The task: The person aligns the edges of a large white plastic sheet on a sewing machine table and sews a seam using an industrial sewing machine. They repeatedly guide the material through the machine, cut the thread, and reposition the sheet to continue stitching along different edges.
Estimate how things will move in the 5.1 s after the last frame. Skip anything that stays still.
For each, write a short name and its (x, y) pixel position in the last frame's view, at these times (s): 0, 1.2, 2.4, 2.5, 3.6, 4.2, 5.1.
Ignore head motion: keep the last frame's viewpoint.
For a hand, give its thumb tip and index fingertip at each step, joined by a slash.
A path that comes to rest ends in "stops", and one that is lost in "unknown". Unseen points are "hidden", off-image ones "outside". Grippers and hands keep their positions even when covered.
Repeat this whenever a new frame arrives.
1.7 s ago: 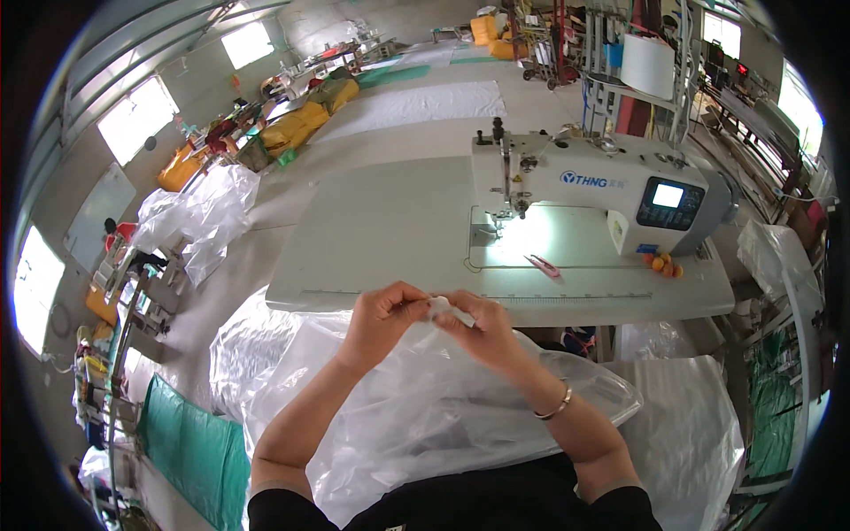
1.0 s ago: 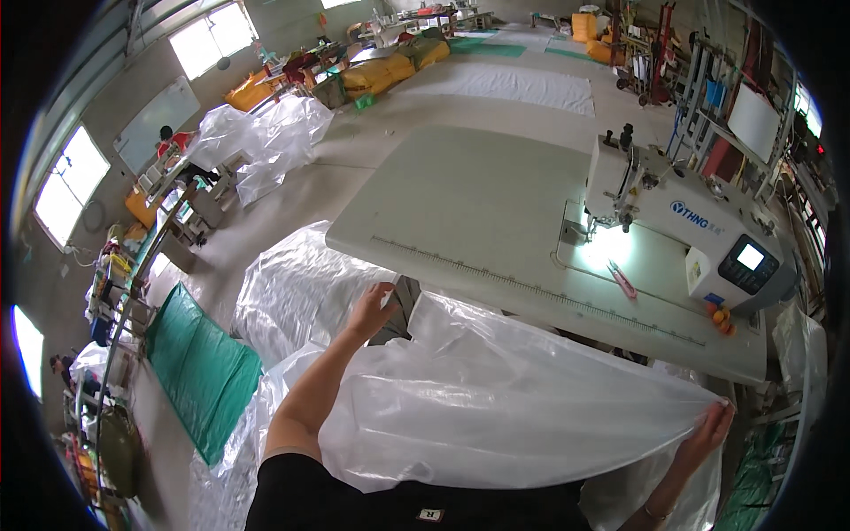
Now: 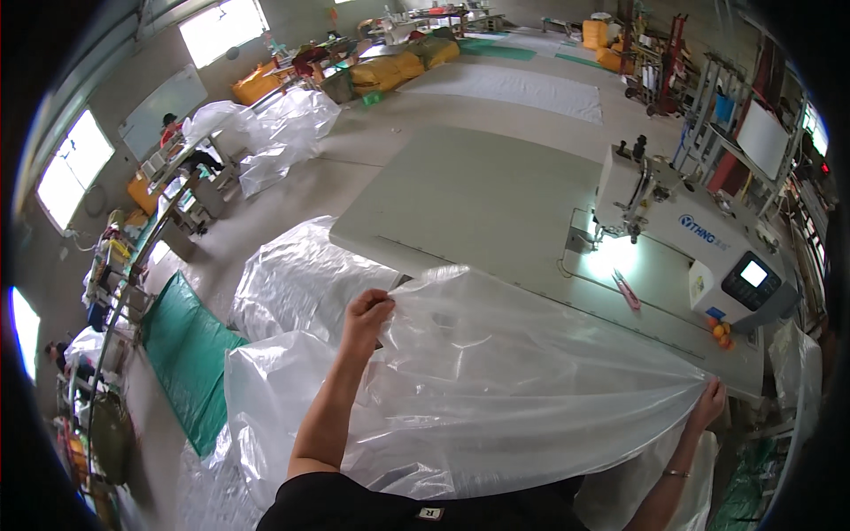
large translucent plastic bag: (485, 392) (460, 380) (504, 378) (505, 379) (460, 381) stops
left hand: (392, 309)/(392, 307) (369, 255)/(370, 259) (356, 245)/(353, 253) (356, 245)/(354, 252) (381, 250)/(380, 257) stops
right hand: (717, 379)/(713, 384) (677, 364)/(675, 374) (675, 364)/(676, 377) (676, 366)/(678, 377) (694, 365)/(690, 378) stops

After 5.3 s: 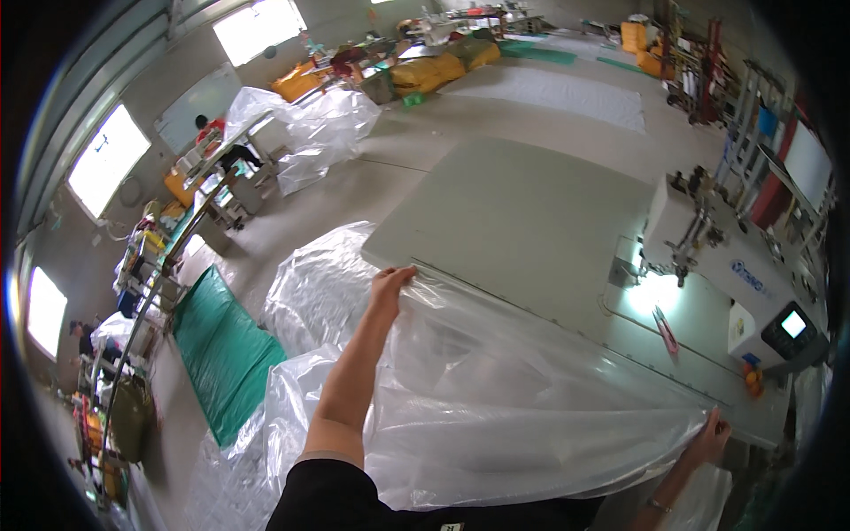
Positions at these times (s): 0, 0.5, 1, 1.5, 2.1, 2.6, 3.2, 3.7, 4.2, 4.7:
large translucent plastic bag: (485, 412) (526, 415) (532, 409) (529, 410) (530, 411) (529, 407) (522, 406) (525, 405) (534, 413) (483, 411)
left hand: (411, 269)/(411, 270) (384, 266)/(392, 263) (381, 265)/(389, 261) (378, 264)/(389, 261) (380, 264)/(390, 262) (375, 264)/(385, 261) (371, 264)/(380, 260) (374, 265)/(385, 260) (381, 266)/(392, 262) (413, 270)/(415, 272)

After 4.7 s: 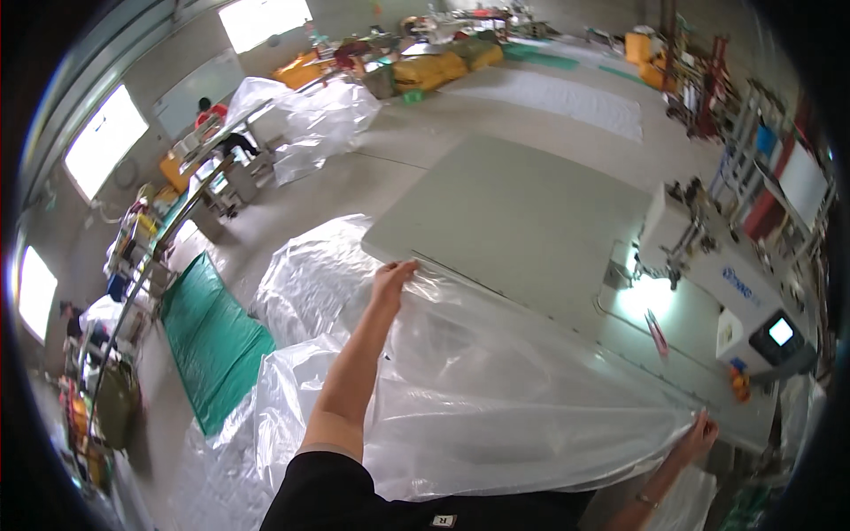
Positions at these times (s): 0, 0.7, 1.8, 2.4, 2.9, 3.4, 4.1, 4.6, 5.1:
large translucent plastic bag: (478, 405) (462, 387) (313, 399) hidden hidden hidden hidden hidden hidden
small translucent plastic sheet: (671, 502) (671, 502) (671, 502) (671, 502) (671, 502) (710, 523) hidden outside (660, 515)
left hand: (415, 263)/(416, 264) (341, 293)/(339, 290) (271, 404)/(264, 389) (263, 464)/(259, 457) (439, 376)/(446, 366) (466, 397)/(473, 389) (603, 455)/(611, 448) (622, 501)/(626, 490) (522, 508)/(540, 509)
right hand: (707, 413)/(704, 422) (679, 433)/(672, 421) (434, 426)/(415, 406) (537, 427)/(540, 415) (619, 502)/(628, 500) (618, 495)/(620, 497) (646, 523)/(643, 522) (597, 522)/(597, 519) (665, 423)/(684, 412)

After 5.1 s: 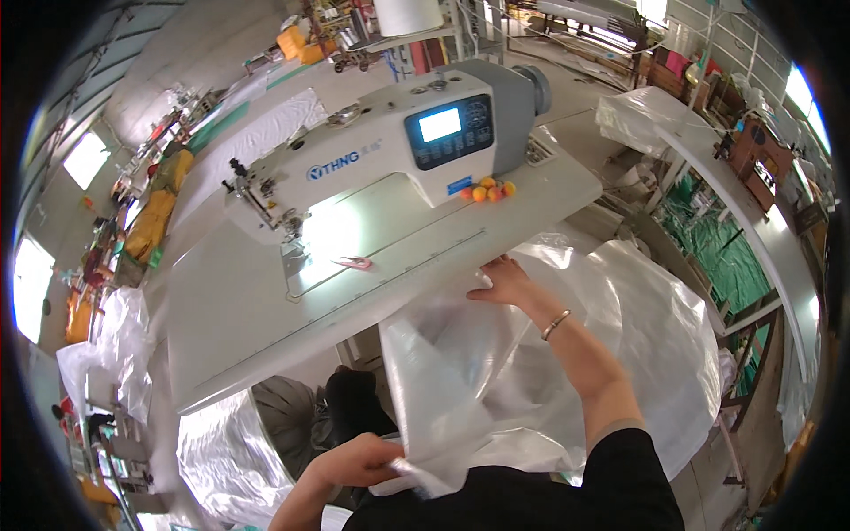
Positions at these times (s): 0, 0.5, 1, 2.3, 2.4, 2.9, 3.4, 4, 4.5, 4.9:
small translucent plastic sheet: (491, 378) (367, 425) (364, 425) (357, 364) (353, 377) (374, 380) (379, 382) (342, 376) (362, 377) (373, 376)
left hand: (400, 473)/(415, 461) (244, 494)/(247, 491) (257, 499)/(260, 496) (191, 405)/(193, 406) (189, 411)/(190, 411) (193, 414)/(199, 413) (195, 412)/(201, 413) (200, 404)/(206, 405) (208, 401)/(216, 406) (214, 390)/(223, 398)
right hand: (473, 286)/(479, 260) (509, 437)/(516, 429) (432, 343)/(442, 319) (443, 232)/(455, 226) (454, 251)/(462, 252) (474, 252)/(480, 258) (482, 252)/(491, 256) (491, 237)/(498, 241) (515, 229)/(526, 231) (520, 232)/(527, 233)

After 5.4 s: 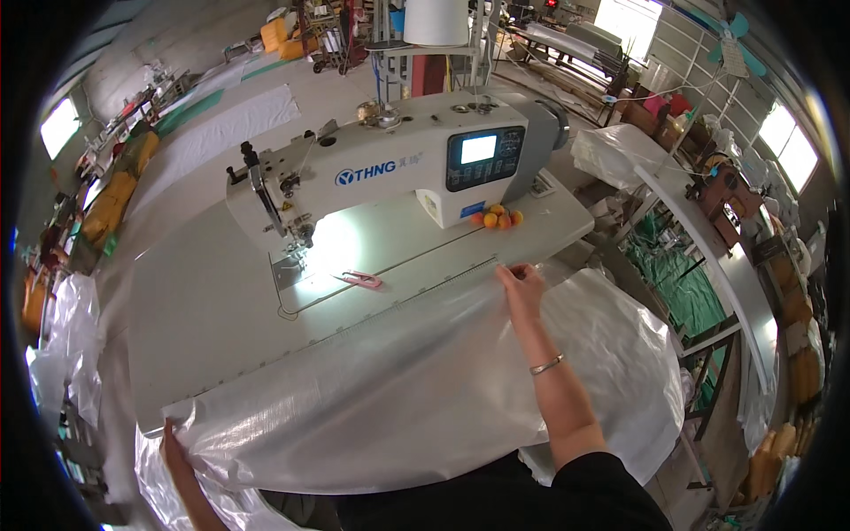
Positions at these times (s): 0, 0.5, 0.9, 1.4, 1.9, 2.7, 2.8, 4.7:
small translucent plastic sheet: (372, 405) (370, 402) (371, 402) (565, 341) (612, 357) (521, 370) stops
large translucent plastic bag: (212, 504) (212, 504) (212, 504) (212, 504) (212, 504) (195, 491) (195, 490) (213, 498)
left hand: (169, 423)/(176, 425) (168, 422)/(175, 422) (167, 435)/(173, 430) (190, 435)/(194, 431) (213, 468)/(216, 463) (236, 464)/(231, 462) (238, 464)/(231, 462) (225, 496)/(227, 500)
right hand: (500, 267)/(506, 273) (497, 265)/(502, 272) (499, 291)/(502, 294) (666, 352)/(665, 354) (673, 428)/(672, 429) (633, 327)/(645, 317) (631, 320)/(643, 309) (403, 341)/(396, 322)

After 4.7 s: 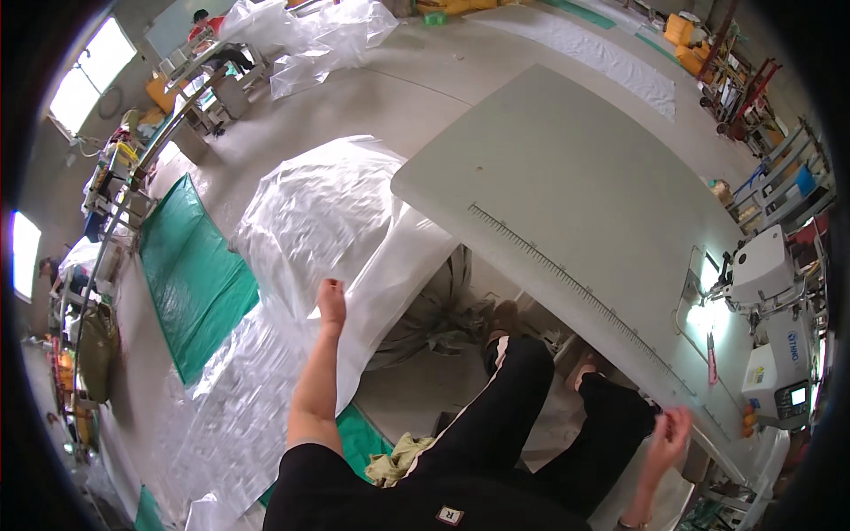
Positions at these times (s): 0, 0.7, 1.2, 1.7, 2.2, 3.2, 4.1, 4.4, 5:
large translucent plastic bag: (325, 265) (279, 327) (256, 389) (177, 387) (422, 352) (574, 373) (133, 288) (83, 286) hidden
left hand: (342, 281)/(337, 283) (377, 349)/(377, 351) (300, 404)/(295, 398) (83, 300)/(83, 288) (426, 488)/(440, 470) (589, 518)/(644, 460) unknown
right hand: (664, 419)/(678, 406) (471, 407)/(483, 359) (522, 304)/(514, 295) (346, 65)/(347, 56) (690, 348)/(677, 346) (733, 433)/(739, 424) (436, 299)/(483, 240) (332, 361)/(368, 305) (400, 284)/(408, 259)

